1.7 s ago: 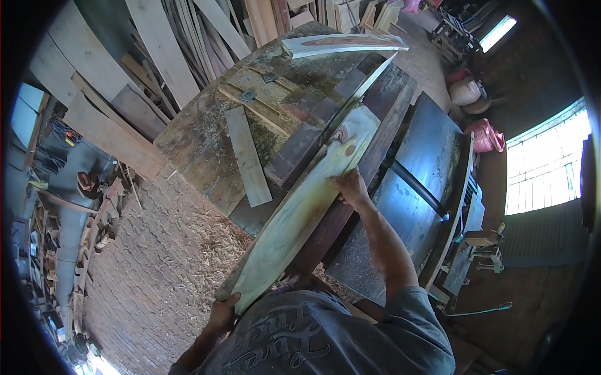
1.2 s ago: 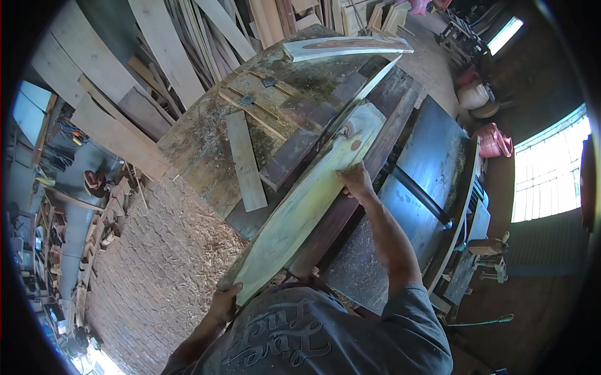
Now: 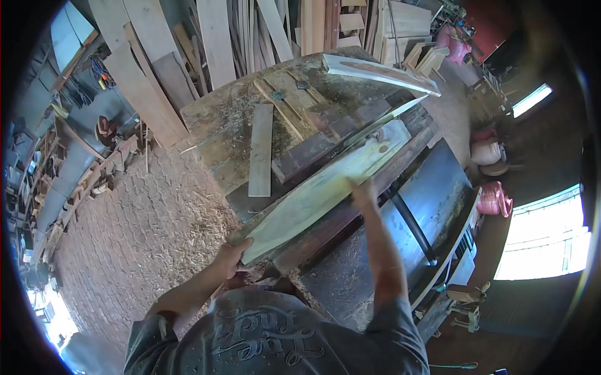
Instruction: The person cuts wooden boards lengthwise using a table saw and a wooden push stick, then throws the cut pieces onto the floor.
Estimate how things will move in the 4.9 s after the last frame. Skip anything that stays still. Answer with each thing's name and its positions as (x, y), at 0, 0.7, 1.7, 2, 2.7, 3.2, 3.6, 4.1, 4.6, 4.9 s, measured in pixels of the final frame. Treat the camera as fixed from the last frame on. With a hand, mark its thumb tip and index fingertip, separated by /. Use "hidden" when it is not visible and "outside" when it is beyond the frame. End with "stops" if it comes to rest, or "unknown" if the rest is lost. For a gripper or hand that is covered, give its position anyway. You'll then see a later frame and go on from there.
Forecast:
long pale greenish wooden board: (324, 190) (328, 185) (368, 160) (352, 183) (304, 231) (276, 260) (241, 284) (305, 288) (161, 271) (178, 304)
left hand: (250, 239)/(251, 239) (258, 244)/(250, 270) (310, 227)/(299, 207) (279, 256)/(269, 239) (220, 297)/(214, 280) (179, 331)/(163, 325) (165, 329)/(149, 320) (187, 296)/(184, 280) (64, 243)/(77, 214) (78, 266)/(90, 256)
right hand: (348, 179)/(370, 174) (323, 199)/(349, 190) (360, 172)/(373, 166) (340, 199)/(363, 189) (274, 279)/(275, 277) (269, 273)/(255, 268) (283, 276)/(264, 258) (310, 311)/(311, 272) (189, 322)/(218, 305) (184, 320)/(203, 304)

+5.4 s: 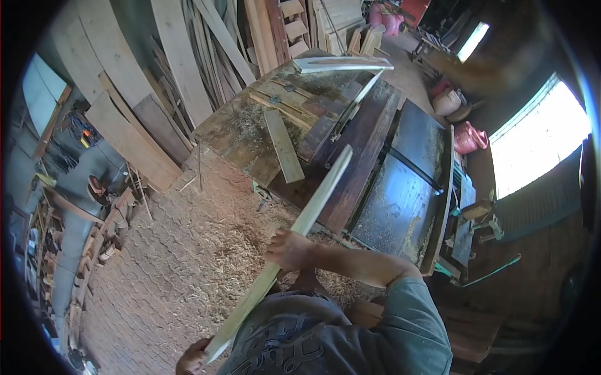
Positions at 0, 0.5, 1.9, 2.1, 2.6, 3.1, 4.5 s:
long pale greenish wooden board: (286, 248) (282, 225) (259, 216) (261, 217) (266, 206) (275, 199) (311, 165)
left hand: (204, 351)/(216, 342) (220, 332)/(224, 319) (215, 309)/(209, 304) (218, 306)/(210, 303) (223, 296)/(209, 286) (228, 292)/(223, 290) (251, 268)/(248, 259)
right hand: (278, 271)/(274, 257) (276, 247)/(299, 214) (254, 215)/(273, 200) (259, 213)/(277, 198) (266, 204)/(285, 189) (274, 197)/(291, 183) (293, 173)/(319, 161)

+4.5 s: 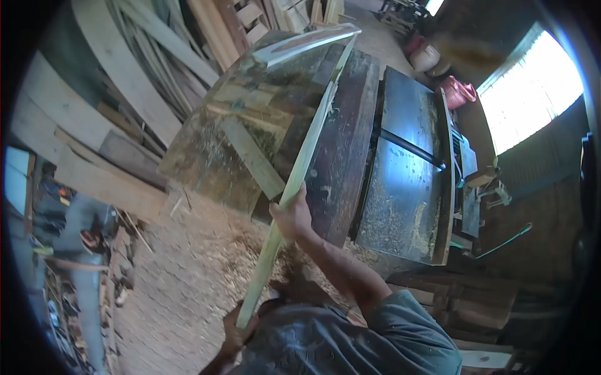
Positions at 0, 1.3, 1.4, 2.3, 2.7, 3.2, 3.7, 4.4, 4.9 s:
long pale greenish wooden board: (293, 187) (280, 189) (274, 191) (282, 178) (288, 166) (307, 146) (315, 134) (314, 128) (307, 130)
left hand: (257, 315)/(252, 306) (247, 300)/(250, 285) (250, 305)/(247, 290) (259, 287)/(253, 278) (262, 277)/(255, 266) (271, 268)/(267, 257) (279, 262)/(272, 246) (281, 253)/(274, 238) (282, 245)/(275, 225)
right hand: (275, 204)/(303, 180) (240, 283)/(259, 262) (243, 279)/(260, 258) (248, 263)/(262, 243) (252, 255)/(270, 236) (256, 245)/(289, 216) (261, 237)/(297, 207) (264, 226)/(292, 197) (267, 217)/(287, 194)

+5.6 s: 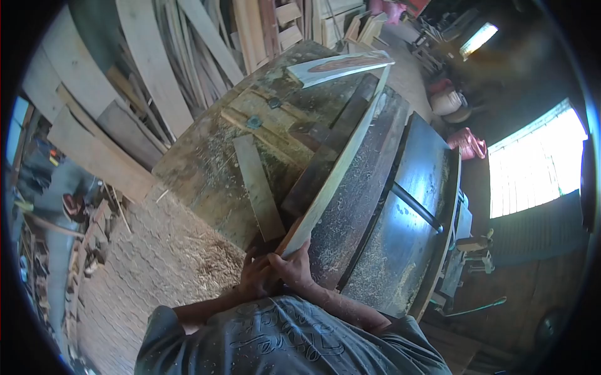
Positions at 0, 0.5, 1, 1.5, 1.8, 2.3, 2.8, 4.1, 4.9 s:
long pale greenish wooden board: (340, 169) (350, 157) (342, 174) (331, 190) (324, 198) (320, 209) (323, 200) (334, 184) (342, 174)
short flat wooden push stick: (257, 187) (257, 187) (257, 187) (251, 194) (247, 206) (244, 280) (257, 335) (280, 321) (288, 313)
left hand: (280, 281)/(278, 265) (288, 267)/(288, 253) (286, 267)/(284, 245) (262, 239)/(243, 221) (244, 257)/(218, 238) (235, 331)/(232, 311) (234, 354)/(256, 360) (260, 345)/(286, 350) (271, 335)/(296, 342)
right hand: (272, 253)/(303, 230) (280, 245)/(314, 221) (284, 239)/(317, 213) (282, 237)/(310, 212) (282, 233)/(306, 213) (280, 239)/(302, 222) (280, 239)/(305, 215) (288, 223)/(317, 206) (287, 230)/(323, 214)

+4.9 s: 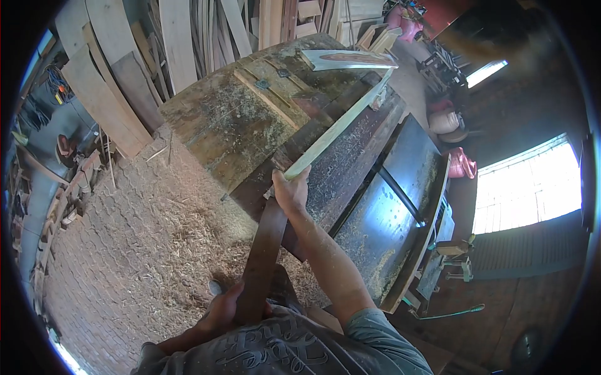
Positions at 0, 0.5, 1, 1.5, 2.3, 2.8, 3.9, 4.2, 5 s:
long pale greenish wooden board: (336, 129) (347, 125) (358, 122) (351, 121) (347, 120) (348, 115) (349, 107) (359, 103) (354, 99)
short flat wooden push stick: (262, 260) (279, 252) (292, 247) (299, 230) (289, 235) (300, 222) (313, 204) (321, 199) (324, 187)
left hand: (240, 281)/(265, 294) (251, 274)/(275, 287) (257, 268)/(282, 280) (266, 260)/(289, 269) (264, 257)/(289, 270) (273, 248)/(295, 257) (296, 233)/(315, 245) (300, 227)/(319, 237) (311, 220)/(326, 228)
right hand: (277, 172)/(312, 168) (286, 165)/(321, 163) (291, 161)/(323, 159) (304, 160)/(317, 158) (306, 162)/(317, 160) (299, 210)/(298, 206) (317, 193)/(311, 192) (318, 190)/(314, 190) (326, 180)/(321, 180)

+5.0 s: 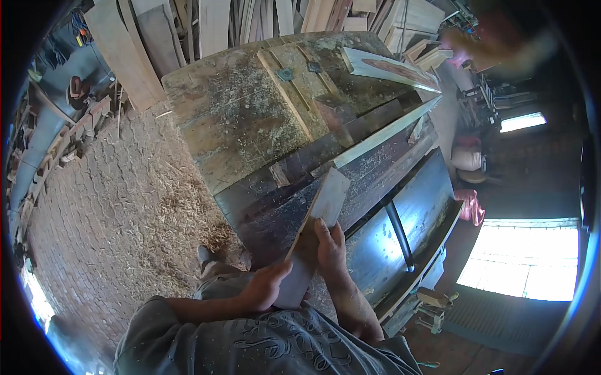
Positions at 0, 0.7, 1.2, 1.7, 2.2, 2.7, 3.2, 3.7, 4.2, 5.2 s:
long pale greenish wooden board: (385, 133) (384, 131) (382, 131) (387, 129) (399, 127) (407, 130) (428, 133) (417, 149) (430, 151) (261, 287)
short flat wooden push stick: (313, 236) (322, 229) (327, 226) (332, 223) (336, 222) (344, 217) (347, 209) (349, 249) (343, 313) (337, 333)
left hand: (287, 263)/(303, 273) (301, 256)/(314, 266) (310, 252)/(319, 266) (313, 247)/(325, 259) (314, 244)/(328, 254) (312, 240)/(323, 251) (316, 222)/(330, 233) (285, 205)/(278, 221) (356, 169)/(352, 156) (154, 303)/(146, 283)
right hand: (321, 220)/(316, 214) (331, 213)/(326, 208) (337, 210)/(331, 205) (340, 207)/(333, 203) (343, 203)/(337, 200) (348, 201)/(342, 196) (348, 186)/(342, 183) (350, 237)/(349, 226) (343, 314)/(350, 314) (231, 265)/(224, 256)

